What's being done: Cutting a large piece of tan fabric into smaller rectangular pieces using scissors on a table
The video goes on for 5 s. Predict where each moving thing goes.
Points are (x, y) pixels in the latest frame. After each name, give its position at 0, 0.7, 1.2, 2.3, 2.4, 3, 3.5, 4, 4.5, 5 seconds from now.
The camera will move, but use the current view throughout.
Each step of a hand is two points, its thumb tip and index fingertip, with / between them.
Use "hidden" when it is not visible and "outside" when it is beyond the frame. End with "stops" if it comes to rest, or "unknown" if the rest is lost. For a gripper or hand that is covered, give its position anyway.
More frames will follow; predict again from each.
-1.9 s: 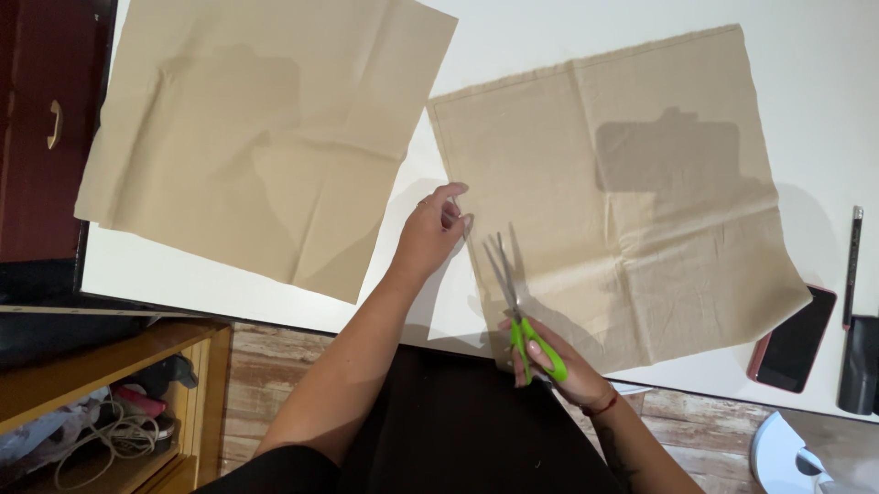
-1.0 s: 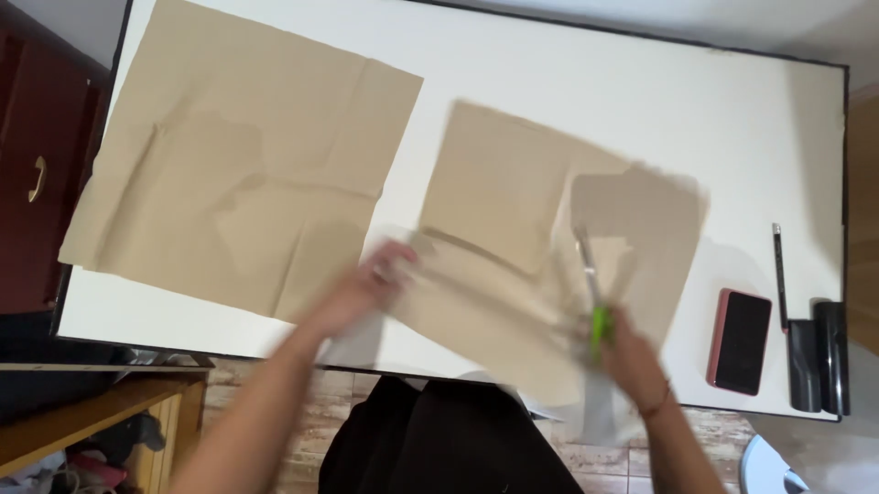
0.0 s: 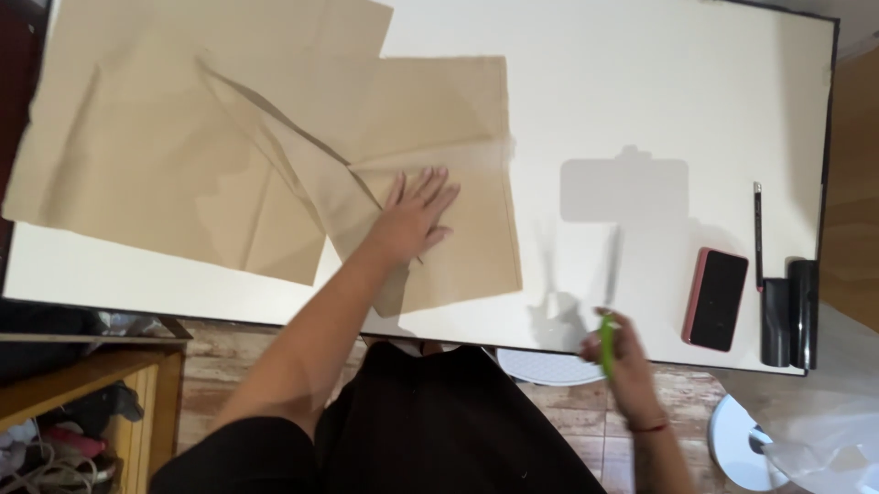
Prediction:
green-handled scissors: (607, 313) (548, 339) (556, 351) (530, 330) (533, 329) (536, 333) (537, 344) (537, 347) (541, 345) (542, 333)
left hand: (453, 233)/(461, 190) (515, 307)/(520, 299) (500, 274)/(520, 278) (519, 295)/(504, 313) (520, 295)/(505, 312) (523, 298)/(518, 305) (522, 302)/(520, 304) (514, 293)/(515, 306) (522, 295)/(532, 298) (524, 299)/(528, 304)
right hand: (597, 335)/(597, 314) (550, 362)/(531, 350) (555, 373)/(541, 362) (523, 352)/(514, 337) (525, 352)/(516, 337) (529, 357)/(521, 344) (529, 369)/(520, 352) (529, 374)/(521, 358) (537, 371)/(522, 356) (540, 356)/(523, 344)

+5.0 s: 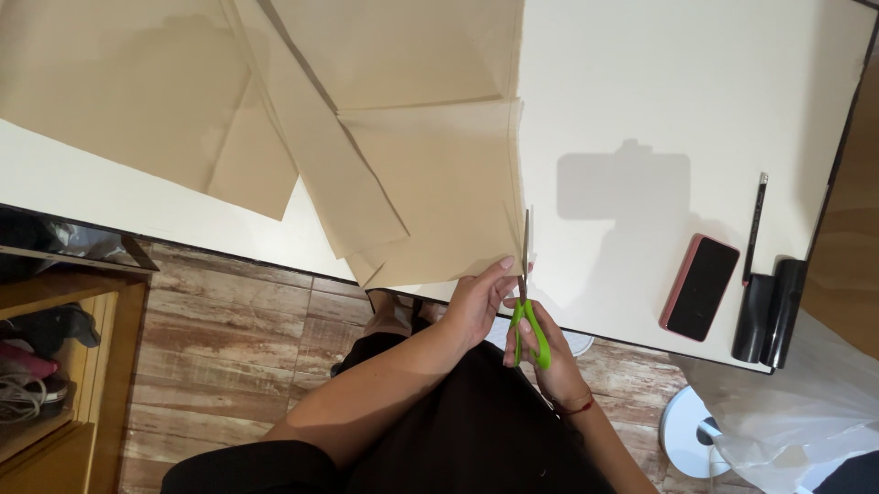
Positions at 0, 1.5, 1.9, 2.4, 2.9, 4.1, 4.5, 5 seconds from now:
green-handled scissors: (525, 296) (522, 303) (525, 298) (524, 290) (523, 286) (523, 286) (528, 271) (527, 272)
left hand: (510, 261)/(514, 267) (514, 264)/(517, 268) (514, 265)/(512, 263) (512, 268)/(511, 276) (510, 276)/(508, 276) (512, 277)/(508, 271) stops
right hand: (519, 319)/(503, 306) (514, 326)/(504, 313) (525, 317)/(507, 305) (522, 308)/(507, 299) (520, 301)/(505, 293) (513, 306)/(504, 297) (522, 288)/(509, 281) (519, 290)/(511, 281)

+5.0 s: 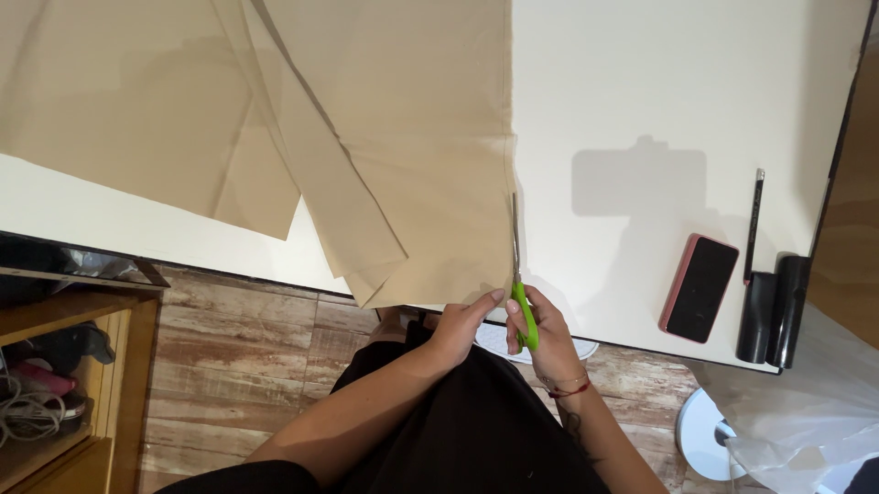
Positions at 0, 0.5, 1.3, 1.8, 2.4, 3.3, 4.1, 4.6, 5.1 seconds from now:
green-handled scissors: (518, 280) (522, 266) (525, 264) (530, 248) (528, 248) (527, 233) (531, 215) (530, 209) (534, 198)
tan fabric piece with marked edges: (394, 148) (398, 150) (403, 151) (406, 154) (408, 155) (409, 158) stops
left hand: (508, 288)/(500, 286) (504, 300)/(496, 286) (505, 306)/(496, 289) (520, 294)/(504, 285) (516, 302)/(503, 289) (512, 308)/(510, 301) (502, 317)/(509, 306) stops
right hand: (510, 299)/(503, 289) (516, 283)/(507, 277) (514, 283)/(508, 277) (523, 263)/(513, 259) (517, 264)/(510, 259) (514, 250)/(508, 250) (521, 226)/(512, 232) (520, 221)/(512, 227) (523, 208)/(514, 219)

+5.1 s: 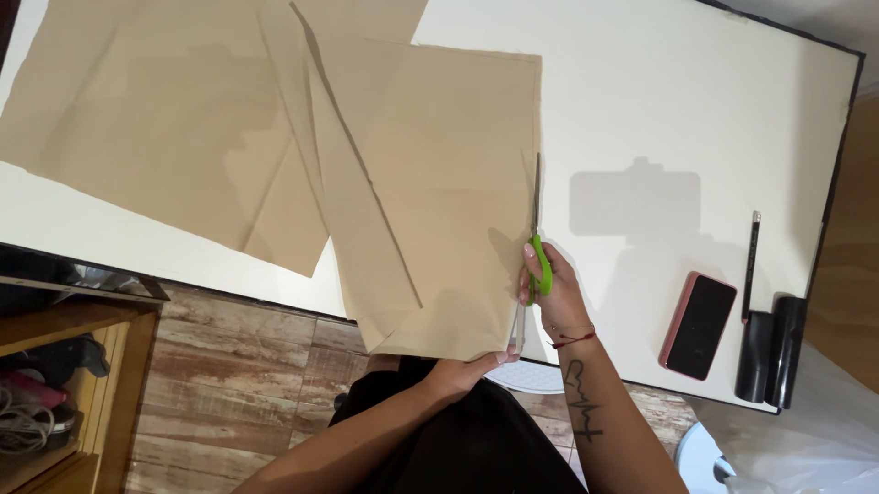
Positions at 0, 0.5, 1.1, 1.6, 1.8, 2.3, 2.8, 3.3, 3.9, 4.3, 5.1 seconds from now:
green-handled scissors: (537, 233) (536, 230) (540, 217) (540, 213) (544, 199) (546, 197) (547, 187) (551, 178) (553, 168) (555, 158) (559, 147)
tan fabric piece with marked edges: (419, 196) (419, 196) (424, 201) (423, 204) (425, 206) (429, 209) (430, 213) (432, 214) (434, 218) stops
left hand: (502, 356)/(509, 344) (505, 352)/(514, 351) (504, 357)/(515, 355) (505, 355)/(509, 360) (508, 359)/(509, 362) (505, 361)/(512, 365) (504, 367)/(507, 368) (506, 372)/(508, 374) (500, 376)/(500, 381) stops
right hand: (526, 243)/(518, 252) (523, 244)/(523, 260) (528, 227)/(533, 250) (527, 224)/(526, 241) (532, 208)/(533, 231) (533, 204)/(538, 226) (535, 192)/(536, 214) (538, 182)/(542, 210) (541, 174)/(544, 201) (545, 158)/(544, 190) (547, 151)/(546, 179)

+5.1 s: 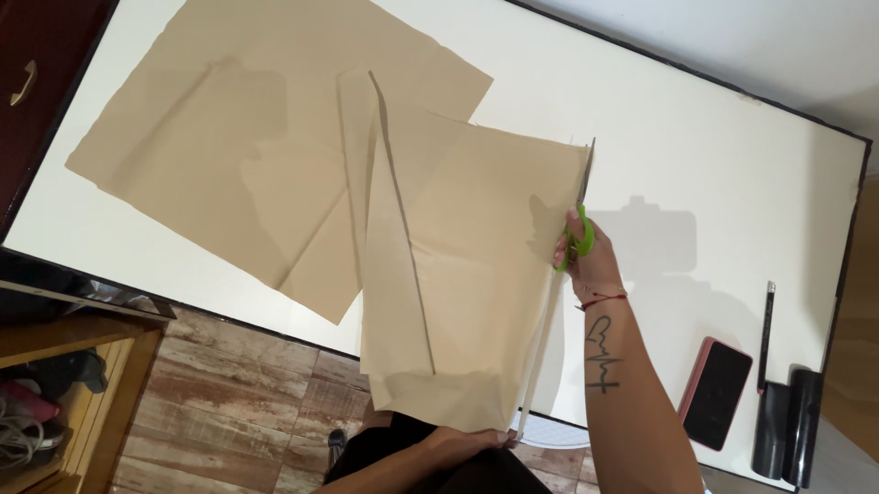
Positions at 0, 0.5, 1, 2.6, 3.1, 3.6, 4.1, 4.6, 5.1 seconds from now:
green-handled scissors: (581, 206) (583, 199) (581, 198) hidden (585, 264) (630, 273) (583, 278) (557, 304) (518, 270)
tan fabric piece with marked edges: (455, 263) (456, 264) (456, 263) (485, 253) (459, 241) (474, 240) (412, 217) (418, 228) (411, 299)
plain tan fabric square: (276, 144) (276, 144) (276, 144) (276, 144) (281, 136) (226, 134) stops
left hand: (511, 431)/(510, 436) (507, 430)/(508, 436) (506, 430)/(507, 436) (438, 219)/(442, 212) (269, 159)/(267, 122) (397, 269)/(390, 224) (348, 164)/(352, 132) (400, 300)/(396, 259) (386, 289)/(386, 275)

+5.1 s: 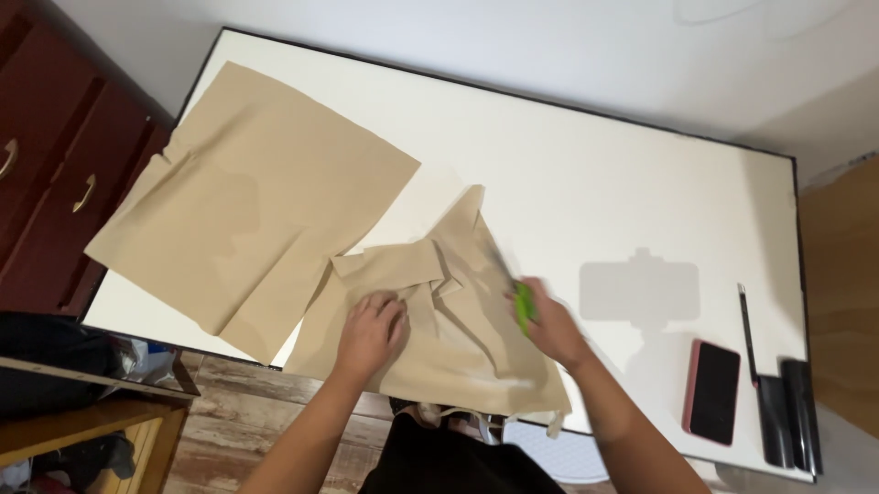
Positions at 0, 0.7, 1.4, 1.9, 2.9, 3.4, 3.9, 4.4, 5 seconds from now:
green-handled scissors: (515, 290) (613, 327) (575, 451) (578, 463) (559, 420) (553, 410) (557, 407) (549, 394) (520, 388)
tan fabric piece with marked edges: (426, 329) (439, 289) (437, 280) (437, 280) (451, 284) (451, 280) (460, 283) (466, 279) (459, 285)
left hand: (403, 321)/(401, 309) (397, 268)/(368, 247) (548, 404)/(550, 387) (535, 399)/(543, 391) (561, 363)/(560, 382) (551, 389)/(542, 407) (561, 362)/(582, 351) (550, 361)/(549, 354) (555, 358)/(547, 361)
right hand: (508, 312)/(514, 285) (596, 352)/(603, 327) (579, 466)/(552, 460) (584, 476)/(553, 470) (555, 438)/(535, 425) (550, 426)/(531, 409) (551, 432)/(535, 409) (538, 408)/(525, 388) (508, 391)/(506, 377)

